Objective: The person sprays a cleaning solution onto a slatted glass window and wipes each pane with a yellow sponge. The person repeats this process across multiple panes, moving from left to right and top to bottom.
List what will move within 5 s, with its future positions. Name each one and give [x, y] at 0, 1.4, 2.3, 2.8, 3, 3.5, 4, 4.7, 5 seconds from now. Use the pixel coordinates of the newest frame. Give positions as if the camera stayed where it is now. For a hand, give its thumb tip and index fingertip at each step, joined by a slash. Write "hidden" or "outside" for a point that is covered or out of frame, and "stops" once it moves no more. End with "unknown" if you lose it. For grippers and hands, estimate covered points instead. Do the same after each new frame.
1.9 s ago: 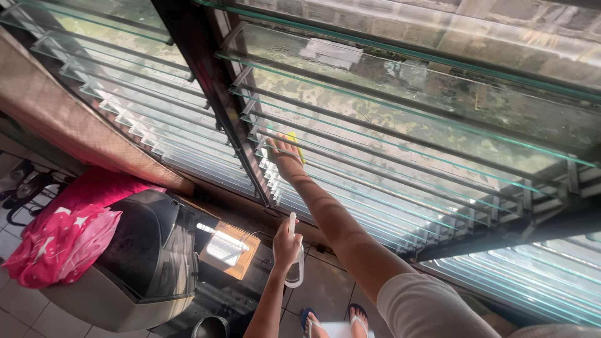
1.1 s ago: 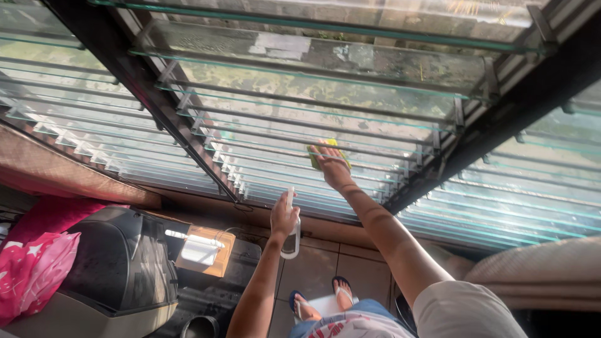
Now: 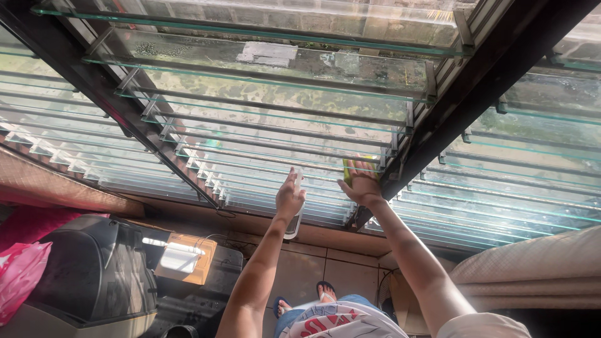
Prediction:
yellow sponge: [360, 170] [352, 164] [320, 153] [354, 164] [354, 163] [335, 160] [334, 176] [323, 164] [306, 157]
left hand: [302, 190]/[301, 175] [300, 193]/[287, 167] [299, 195]/[286, 168] [300, 197]/[286, 169] [300, 196]/[290, 171] [299, 197]/[286, 170] [298, 197]/[287, 171] [294, 199]/[283, 172] [294, 201]/[284, 173]
right hand: [339, 181]/[350, 160] [335, 164]/[341, 148] [302, 149]/[310, 150] [340, 160]/[344, 152] [338, 166]/[343, 149] [317, 169]/[318, 151] [329, 187]/[316, 168] [311, 175]/[306, 155] [295, 169]/[287, 151]

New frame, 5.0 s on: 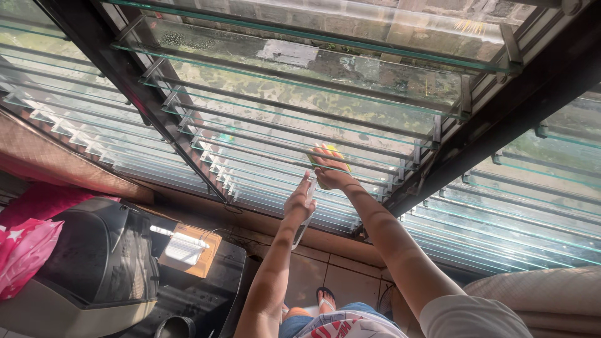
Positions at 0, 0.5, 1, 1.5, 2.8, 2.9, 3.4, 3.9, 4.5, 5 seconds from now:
clear spray bottle: [303, 223] [308, 222] [291, 217] [259, 221] [229, 225] [238, 224] [274, 225] [297, 233] [308, 230] [315, 207]
yellow sponge: [330, 159] [375, 174] [357, 170] [286, 152] [233, 142] [244, 144] [317, 163] [365, 185] [362, 188] [383, 185]
left hand: [314, 202]/[306, 173] [317, 203]/[316, 184] [299, 197]/[295, 178] [261, 197]/[256, 184] [226, 199]/[219, 184] [234, 200]/[228, 186] [276, 199]/[273, 185] [303, 205]/[302, 192] [313, 202]/[313, 189] [316, 178]/[316, 159]
right hand: [317, 170]/[311, 151] [362, 182]/[362, 162] [336, 177]/[344, 158] [270, 173]/[271, 143] [218, 155]/[207, 142] [231, 158]/[219, 145] [310, 179]/[300, 157] [361, 193]/[353, 174] [368, 195]/[360, 180] [384, 189]/[386, 178]

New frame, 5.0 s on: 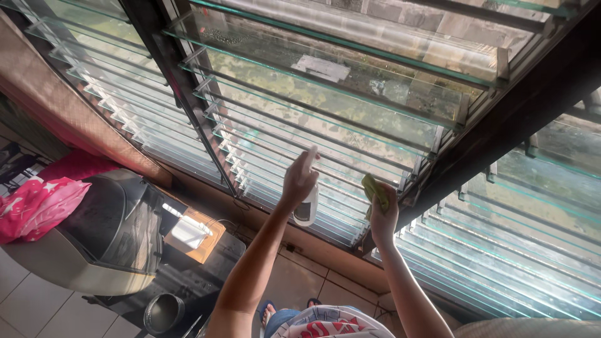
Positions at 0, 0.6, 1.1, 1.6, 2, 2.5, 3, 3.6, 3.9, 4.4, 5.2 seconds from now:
clear spray bottle: [307, 199] [246, 98] [221, 84] [177, 49] [147, 43] [141, 25] [146, 35] [155, 33] [152, 30] [185, 47] [263, 52]
yellow sponge: [375, 191] [375, 43] outside outside outside outside outside outside outside outside outside
left hand: [313, 172]/[316, 155] [251, 42]/[255, 17] [221, 18]/outside outside outside outside outside outside outside outside outside
right hand: [375, 195]/[378, 184] [384, 44]/[371, 20] outside outside outside outside outside outside outside outside outside

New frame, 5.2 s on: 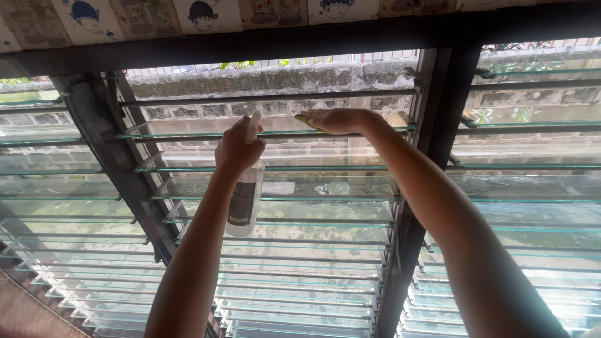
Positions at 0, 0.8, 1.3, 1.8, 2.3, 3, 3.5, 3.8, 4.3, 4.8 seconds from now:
clear spray bottle: [244, 192] [284, 200] [320, 228] [323, 222] [296, 235] [252, 248] [240, 246] [238, 247] [208, 249] [196, 251]
yellow sponge: [306, 119] [371, 116] [393, 124] [388, 143] [371, 154] [295, 152] [345, 148] [317, 156] [260, 160] [213, 168]
left hand: [258, 141]/[257, 131] [301, 157]/[303, 140] [353, 184]/[359, 178] [355, 170]/[354, 172] [317, 182]/[320, 185] [270, 200]/[271, 190] [249, 199]/[249, 188] [238, 203]/[236, 190] [201, 208]/[197, 194] [188, 213]/[180, 202]
right hand: [310, 120]/[299, 114] [377, 117]/[381, 124] [400, 136]/[392, 123] [390, 161]/[383, 146] [370, 157]/[371, 146] [280, 158]/[272, 149] [343, 152]/[342, 143] [298, 163]/[304, 147] [247, 185]/[243, 149] [213, 185]/[194, 159]

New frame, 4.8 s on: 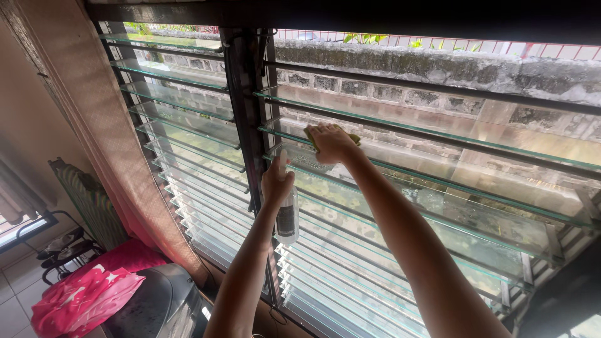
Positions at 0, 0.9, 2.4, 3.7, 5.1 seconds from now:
clear spray bottle: [286, 211] [282, 218] [279, 217] [338, 232] [343, 262]
yellow sponge: [325, 138] [284, 127] [365, 134] [541, 208] [458, 215]
left hand: [290, 174]/[286, 161] [292, 179]/[285, 159] [290, 179]/[287, 162] [352, 201]/[355, 178] [368, 220]/[372, 214]
right hand: [320, 155]/[310, 124] [273, 128]/[268, 119] [353, 132]/[358, 127] [536, 205]/[541, 184] [432, 233]/[438, 195]

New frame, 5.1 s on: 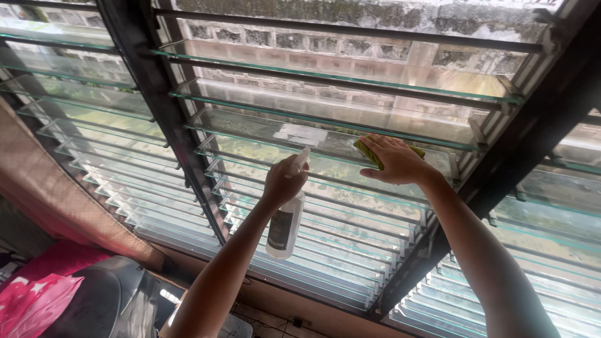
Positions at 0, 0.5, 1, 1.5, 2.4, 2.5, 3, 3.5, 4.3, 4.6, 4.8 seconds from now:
clear spray bottle: [285, 219] [255, 215] [230, 209] [216, 218] [215, 222] [216, 223] [217, 233] [232, 225] [263, 213] [274, 213] [280, 213]
yellow sponge: [380, 152] [343, 144] [287, 132] [235, 130] [225, 128] [226, 125] [230, 121] [254, 124] [287, 130] [298, 131] [316, 134]
left hand: [301, 174]/[305, 167] [265, 165]/[267, 162] [227, 165]/[228, 158] [208, 178]/[204, 162] [206, 185]/[202, 168] [207, 186]/[201, 168] [210, 196]/[204, 179] [228, 188]/[224, 173] [266, 177]/[265, 160] [277, 174]/[277, 156] [286, 173]/[287, 155]
right hand: [361, 174]/[362, 137] [326, 168]/[326, 131] [269, 153]/[271, 121] [217, 135]/[211, 121] [210, 124]/[207, 115] [212, 118]/[210, 109] [216, 113]/[223, 114] [240, 114]/[248, 113] [275, 120]/[280, 120] [286, 122]/[291, 119] [302, 127]/[307, 118]

